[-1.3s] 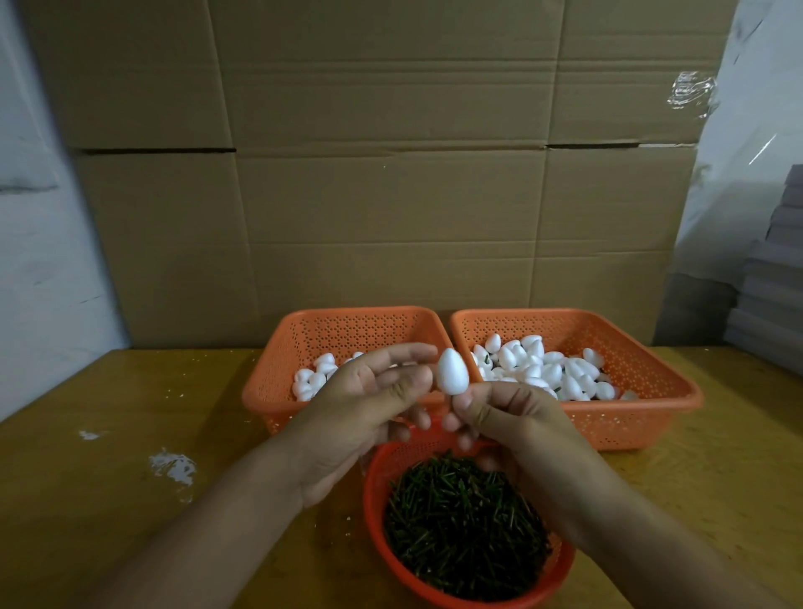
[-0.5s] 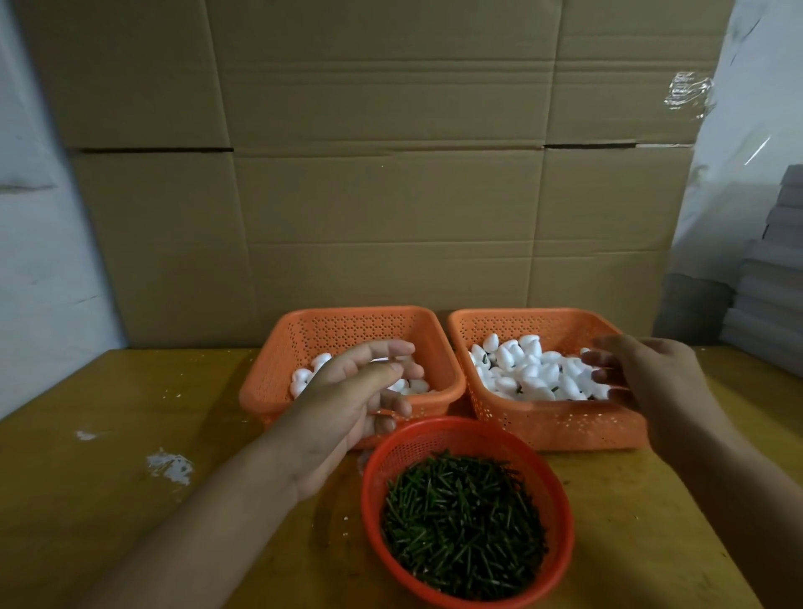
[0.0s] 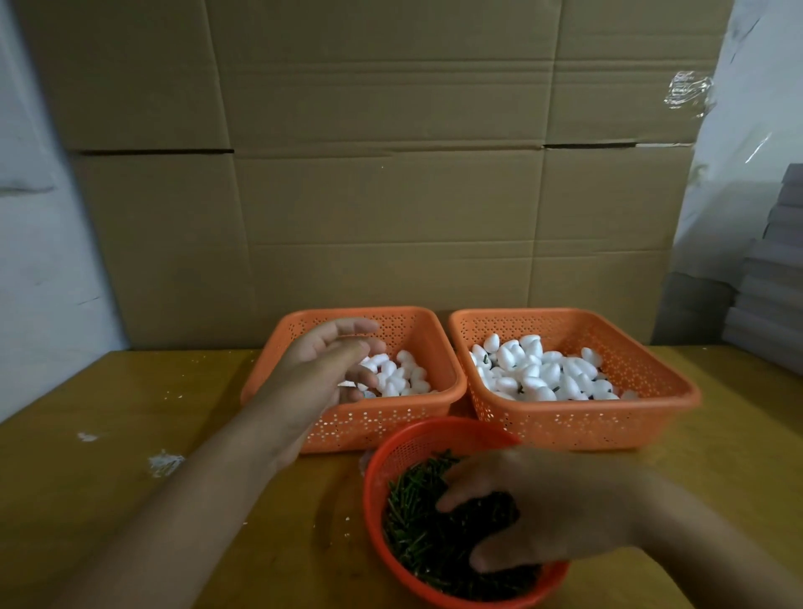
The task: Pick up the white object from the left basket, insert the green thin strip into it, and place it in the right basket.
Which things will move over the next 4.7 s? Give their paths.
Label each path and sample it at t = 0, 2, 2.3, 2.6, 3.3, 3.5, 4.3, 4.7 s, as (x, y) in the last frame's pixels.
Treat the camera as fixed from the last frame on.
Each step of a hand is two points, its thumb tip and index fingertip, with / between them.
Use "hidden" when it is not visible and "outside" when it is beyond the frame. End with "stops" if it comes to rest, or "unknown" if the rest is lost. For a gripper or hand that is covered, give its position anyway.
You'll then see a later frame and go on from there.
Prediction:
white foam bud: hidden hidden (406, 354) (403, 363) (408, 372) (412, 377) (406, 358) (410, 361)

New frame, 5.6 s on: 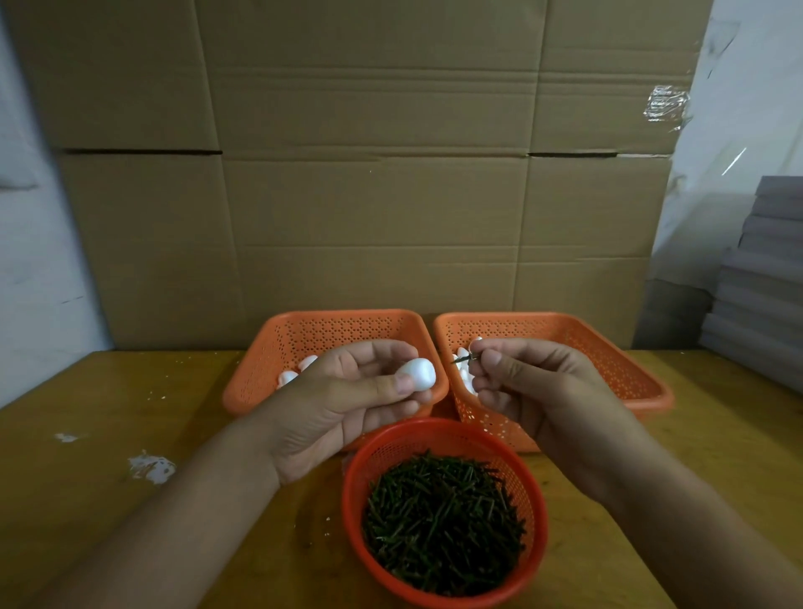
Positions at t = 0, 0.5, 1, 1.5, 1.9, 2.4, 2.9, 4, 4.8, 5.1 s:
white foam bud: (418, 374) (421, 373) (424, 382) (422, 385) (428, 373) (429, 371) (427, 377) (445, 357) (600, 380) (600, 380)
thin green stem: (465, 358) (450, 368) hidden hidden hidden hidden hidden hidden hidden hidden
left hand: (416, 385)/(423, 357) (428, 384)/(429, 353) (430, 391)/(434, 365) (435, 389)/(436, 367) (427, 379)/(426, 346) (433, 382)/(436, 358) (426, 384)/(440, 360) (420, 368)/(421, 333) (334, 349)/(346, 332) (313, 373)/(326, 370)
right hand: (486, 362)/(466, 353) (473, 368)/(456, 369) (445, 385)/(432, 380) (441, 389)/(436, 397) (425, 402)/(420, 414) (425, 401)/(415, 411) (424, 404)/(409, 421) (440, 384)/(438, 402) (435, 538)/(402, 491) (441, 569)/(400, 524)

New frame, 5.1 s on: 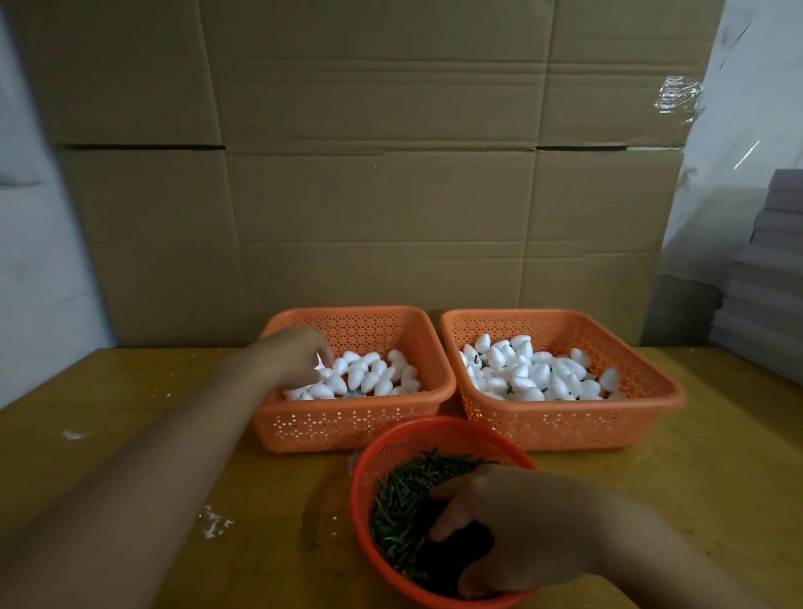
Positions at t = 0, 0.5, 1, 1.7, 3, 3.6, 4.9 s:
white foam bud: hidden hidden (375, 331) (424, 363) (428, 359) (419, 360) (451, 398)
left hand: (318, 371)/(331, 367) (327, 390)/(337, 382) (378, 338)/(380, 326) (425, 381)/(436, 346) (422, 349)/(436, 355) (425, 356)/(432, 347) (466, 427)/(455, 382)
right hand: (450, 570)/(408, 525) (449, 574)/(416, 533) (454, 577)/(416, 532) (453, 573)/(419, 533) (452, 534)/(429, 532) (486, 421)/(467, 427) (471, 398)/(479, 425)

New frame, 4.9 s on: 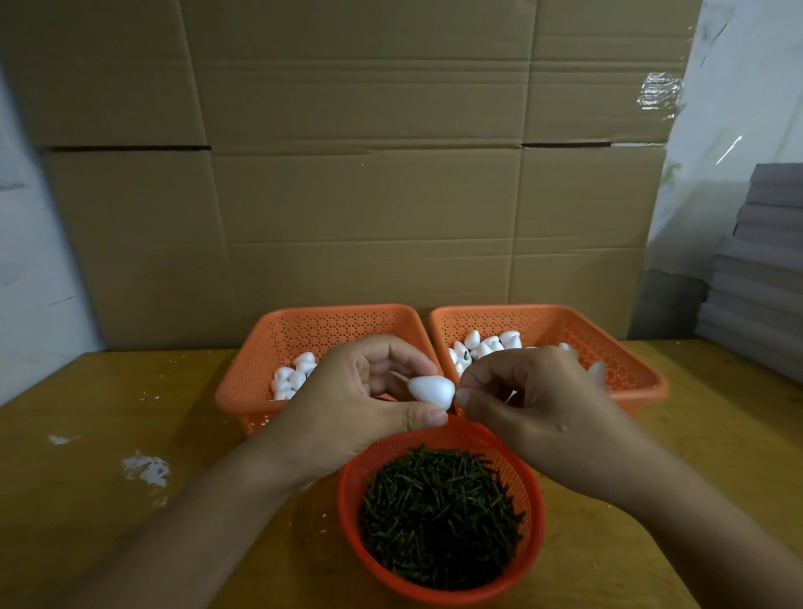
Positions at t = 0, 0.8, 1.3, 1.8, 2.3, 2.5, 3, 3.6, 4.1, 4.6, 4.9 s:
white foam bud: (432, 392) (432, 355) (413, 363) (405, 366) (422, 357) (424, 358) (500, 323) (570, 380) stops
left hand: (448, 420)/(438, 377) (434, 392)/(419, 322) (428, 377)/(430, 349) (417, 379)/(430, 342) (418, 379)/(426, 340) (419, 378)/(427, 346) (369, 329)/(377, 311) (326, 324)/(333, 311) (318, 391)/(348, 379) (345, 398)/(361, 404) (352, 384)/(362, 375)
right hand: (454, 392)/(462, 418) (449, 378)/(442, 388) (422, 387)/(413, 413) (411, 397)/(400, 418) (424, 391)/(411, 393) (426, 390)/(411, 398) (494, 343)/(484, 352) (442, 439)/(426, 430) (427, 552)/(389, 500) (431, 552)/(393, 507) (433, 552)/(394, 509)

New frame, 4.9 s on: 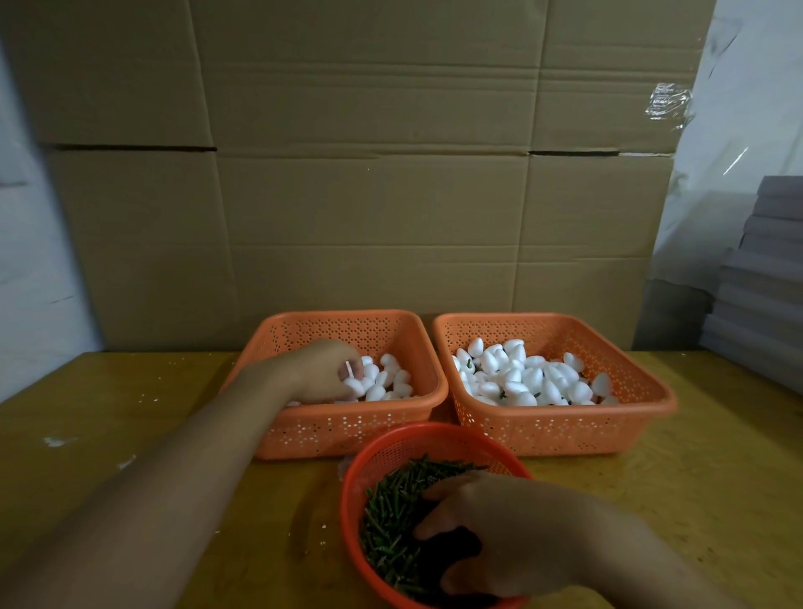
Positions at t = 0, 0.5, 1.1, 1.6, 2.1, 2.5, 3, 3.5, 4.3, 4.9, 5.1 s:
white foam bud: hidden (394, 344) (407, 358) (403, 369) (409, 371) (411, 370) (411, 364) (410, 363) (412, 359) (424, 375) (426, 374)
thin green stem: hidden hidden hidden hidden hidden hidden (471, 388) (460, 380) (477, 362) (462, 366) (461, 368)
left hand: (354, 391)/(364, 381) (397, 354)/(408, 333) (406, 353)/(419, 367) (410, 354)/(422, 376) (410, 357)/(429, 371) (414, 362)/(432, 372) (413, 360)/(431, 360) (411, 360)/(429, 359) (405, 344)/(425, 365) (427, 380)/(434, 366) (428, 381)/(436, 365)
right hand: (436, 569)/(396, 523) (436, 568)/(400, 527) (438, 568)/(397, 524) (437, 567)/(399, 522) (432, 543)/(413, 535) (424, 531)/(418, 540) (466, 390)/(474, 390) (453, 381)/(465, 376) (482, 340)/(479, 390) (478, 371)/(475, 378) (483, 371)/(477, 380)

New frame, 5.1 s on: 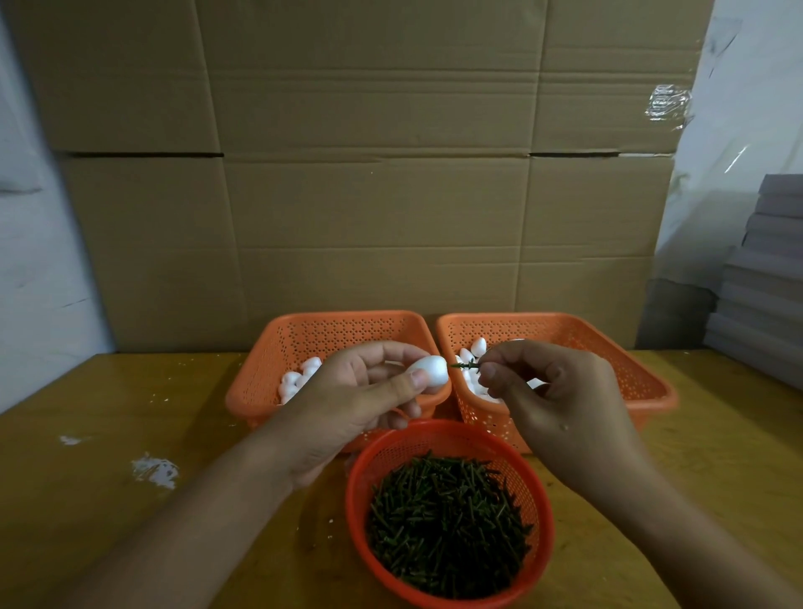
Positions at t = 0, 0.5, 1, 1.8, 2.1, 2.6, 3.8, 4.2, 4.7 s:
white foam bud: (429, 372) (437, 382) (434, 387) (438, 376) (433, 377) stops
left hand: (431, 378)/(439, 362) (437, 391)/(449, 368) (437, 394)/(448, 375) (431, 390)/(431, 358) (433, 388)/(438, 372) (434, 383)/(446, 359) (434, 384)/(440, 351) (435, 395)/(441, 368) (432, 388)/(435, 362)
right hand: (484, 368)/(478, 376) (468, 387)/(458, 396) (460, 387)/(457, 407) (425, 413)/(422, 419) (424, 410)/(419, 427) (426, 405)/(418, 424) stops

